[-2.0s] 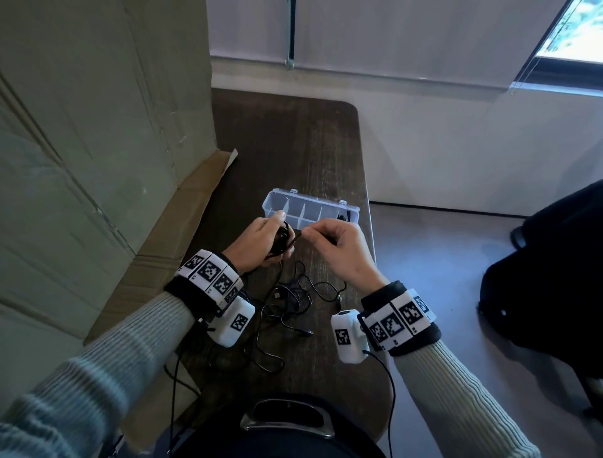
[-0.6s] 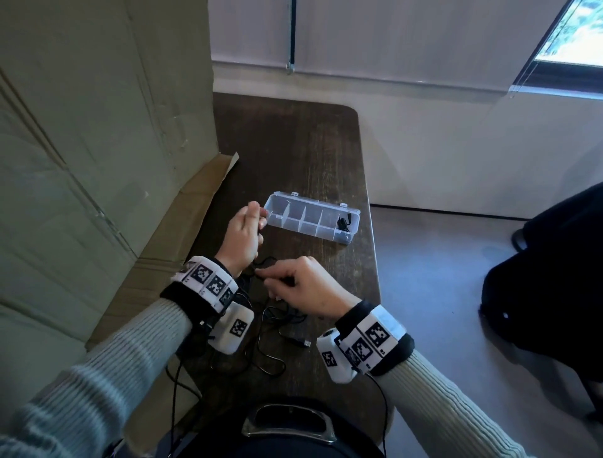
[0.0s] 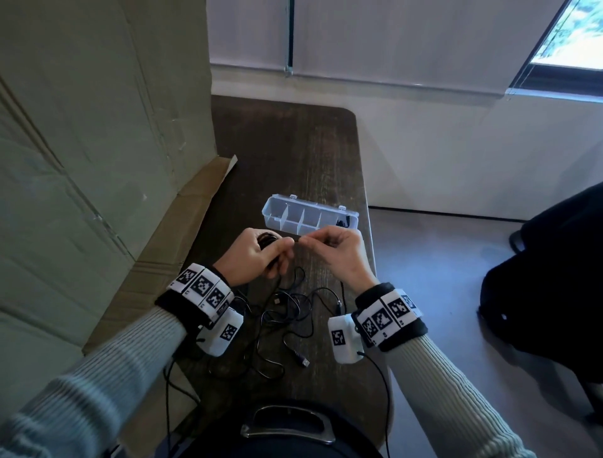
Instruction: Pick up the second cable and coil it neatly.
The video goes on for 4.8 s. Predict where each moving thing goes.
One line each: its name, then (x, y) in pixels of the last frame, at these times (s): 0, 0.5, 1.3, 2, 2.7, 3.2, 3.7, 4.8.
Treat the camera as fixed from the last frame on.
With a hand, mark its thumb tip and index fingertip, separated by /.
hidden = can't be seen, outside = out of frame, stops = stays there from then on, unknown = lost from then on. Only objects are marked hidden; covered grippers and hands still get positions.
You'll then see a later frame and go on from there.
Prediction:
black cable: (270, 246) (278, 253) (256, 239) (258, 240) (257, 227) (248, 234) (292, 247) (282, 255)
left hand: (291, 239)/(287, 257) (302, 246)/(309, 249) (239, 205)/(261, 217) (253, 196)/(260, 230) (254, 191)/(264, 205) (226, 199)/(242, 205) (294, 245)/(294, 264) (278, 223)/(288, 269)
right hand: (300, 241)/(303, 239) (312, 237)/(314, 236) (291, 258)/(284, 248) (268, 278)/(266, 289) (310, 249)/(300, 259) (276, 267)/(273, 278) (295, 247)/(288, 236) (275, 276)/(270, 277)

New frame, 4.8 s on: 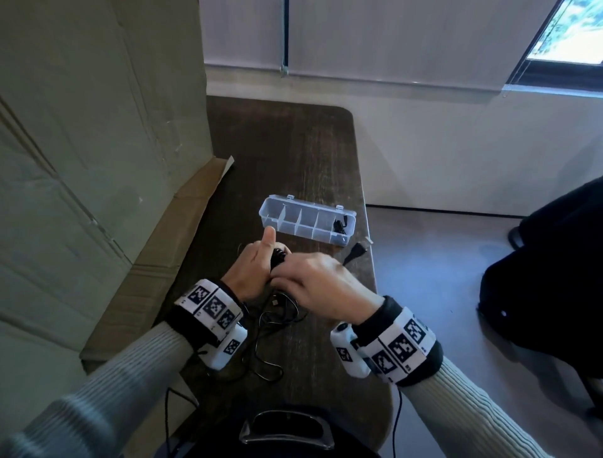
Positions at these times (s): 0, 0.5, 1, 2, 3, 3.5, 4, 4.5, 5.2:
black cable: (278, 258) (289, 269) (276, 253) (309, 285) (311, 248) (300, 253) (296, 254) (289, 250) (295, 245)
left hand: (273, 225)/(285, 271) (308, 247)/(300, 223) (278, 240)/(274, 247) (311, 290)/(326, 275) (302, 242)/(310, 240) (292, 246)/(303, 243) (291, 249)/(298, 243) (283, 241)/(301, 236) (296, 254)/(298, 231)
right hand: (271, 279)/(266, 280) (304, 247)/(300, 244) (301, 280)/(294, 282) (305, 256)/(308, 248) (315, 259)/(311, 252) (304, 266)/(304, 245) (300, 267)/(297, 252) (298, 260)/(297, 247) (301, 256)/(301, 237)

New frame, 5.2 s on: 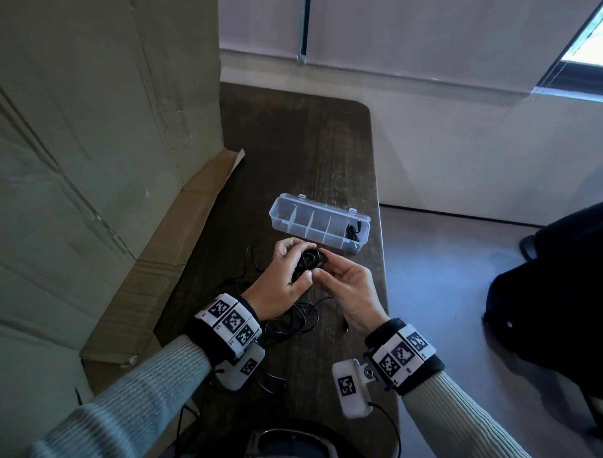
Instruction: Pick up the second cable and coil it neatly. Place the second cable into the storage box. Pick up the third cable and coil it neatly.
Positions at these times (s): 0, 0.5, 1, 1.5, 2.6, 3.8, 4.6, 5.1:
black cable: (311, 261) (308, 249) (336, 218) (332, 227) (336, 236) stops
black cable: (300, 317) (300, 317) (300, 317) (300, 317) (300, 317) (298, 308) (335, 296) (334, 321)
left hand: (312, 271)/(314, 244) (293, 270)/(293, 253) (219, 297)/(228, 289) (207, 313)/(216, 306) (204, 308)/(214, 297) (260, 301)/(255, 289) (271, 314)/(282, 317) (284, 288)/(289, 288)
right hand: (316, 272)/(317, 249) (314, 248)/(311, 240) (340, 217)/(344, 213) (338, 223)/(340, 225) (343, 222)/(346, 222) (315, 297)/(312, 295) (424, 255)/(425, 258) (358, 295)/(365, 279)

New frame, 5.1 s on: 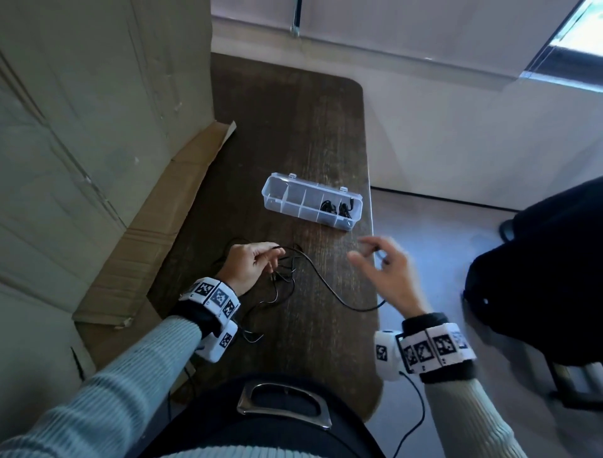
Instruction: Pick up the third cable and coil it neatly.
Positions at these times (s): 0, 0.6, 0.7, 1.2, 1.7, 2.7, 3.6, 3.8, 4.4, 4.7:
black cable: (325, 281) (344, 226) (366, 222) (367, 250) (336, 244) (360, 254) (309, 264) (308, 252) (326, 232) (309, 187)
left hand: (278, 250)/(283, 251) (284, 257)/(276, 269) (276, 261)/(268, 272) (261, 230)/(265, 233) (290, 243)/(287, 249) (296, 216)/(295, 188) (285, 224)/(287, 233) (302, 225)/(306, 237) (289, 219)/(294, 237) (276, 195)/(293, 199)
right hand: (350, 252)/(356, 240) (398, 192)/(391, 209) (448, 181)/(433, 196) (431, 201)/(435, 206) (340, 206)/(336, 221) (365, 209)/(355, 222) (355, 231)/(353, 215) (322, 240)/(313, 226) (343, 215)/(331, 221) (339, 210)/(327, 207)

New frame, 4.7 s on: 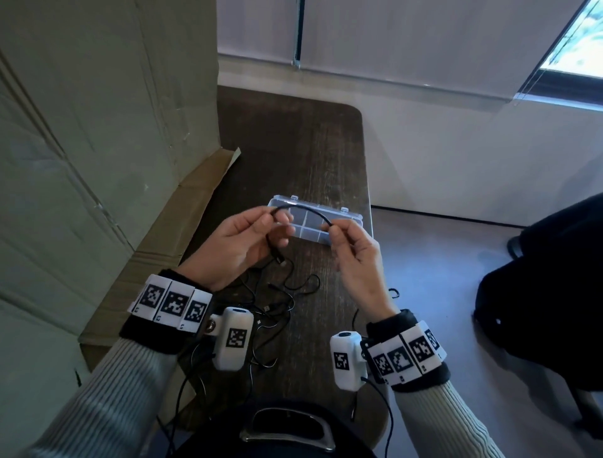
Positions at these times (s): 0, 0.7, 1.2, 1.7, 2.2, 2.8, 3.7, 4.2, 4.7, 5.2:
black cable: (303, 210) (256, 254) (319, 242) (280, 215) (269, 245) (295, 252) (263, 238) (297, 267) (274, 229) (276, 237)
left hand: (271, 218)/(287, 222) (229, 186)/(236, 199) (317, 235)/(311, 257) (266, 194)/(282, 213) (274, 195)/(278, 214) (298, 216)/(309, 263) (258, 196)/(275, 211) (320, 279)/(302, 290) (259, 203)/(285, 210) (267, 207)/(285, 234)
right hand: (333, 231)/(323, 228) (274, 273)/(266, 282) (305, 241)/(302, 238) (310, 251)/(302, 234) (288, 277)/(281, 287) (307, 242)/(309, 239) (286, 289)/(270, 284) (311, 250)/(315, 246) (310, 266)/(304, 252) (288, 275)/(283, 284)

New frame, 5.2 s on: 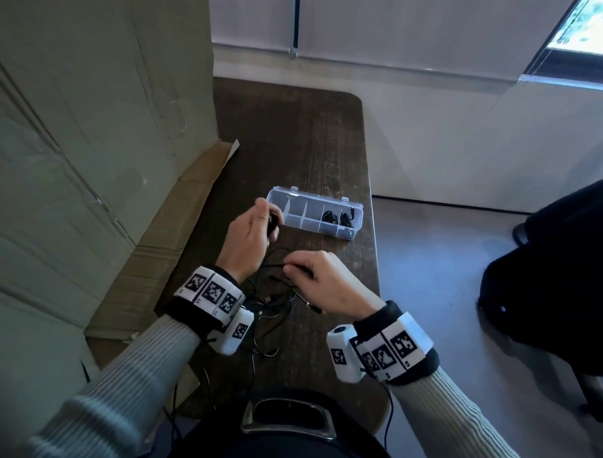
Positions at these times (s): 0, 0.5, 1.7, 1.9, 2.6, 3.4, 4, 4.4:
black cable: (272, 227) (291, 252) (289, 256) (296, 266) (296, 262) (292, 231) (286, 235) (280, 240)
left hand: (263, 196)/(281, 223) (322, 259)/(304, 270) (289, 217)/(292, 271) (292, 221)/(314, 278) (291, 225)/(301, 213) (287, 206)/(301, 236) (267, 201)/(288, 210) (266, 211)/(269, 196)
right hand: (285, 265)/(280, 274) (300, 245)/(313, 239) (287, 267)/(281, 268) (299, 246)/(295, 243) (300, 248)/(293, 253) (308, 243)/(305, 229) (294, 239)/(299, 234) (288, 243)/(294, 240)

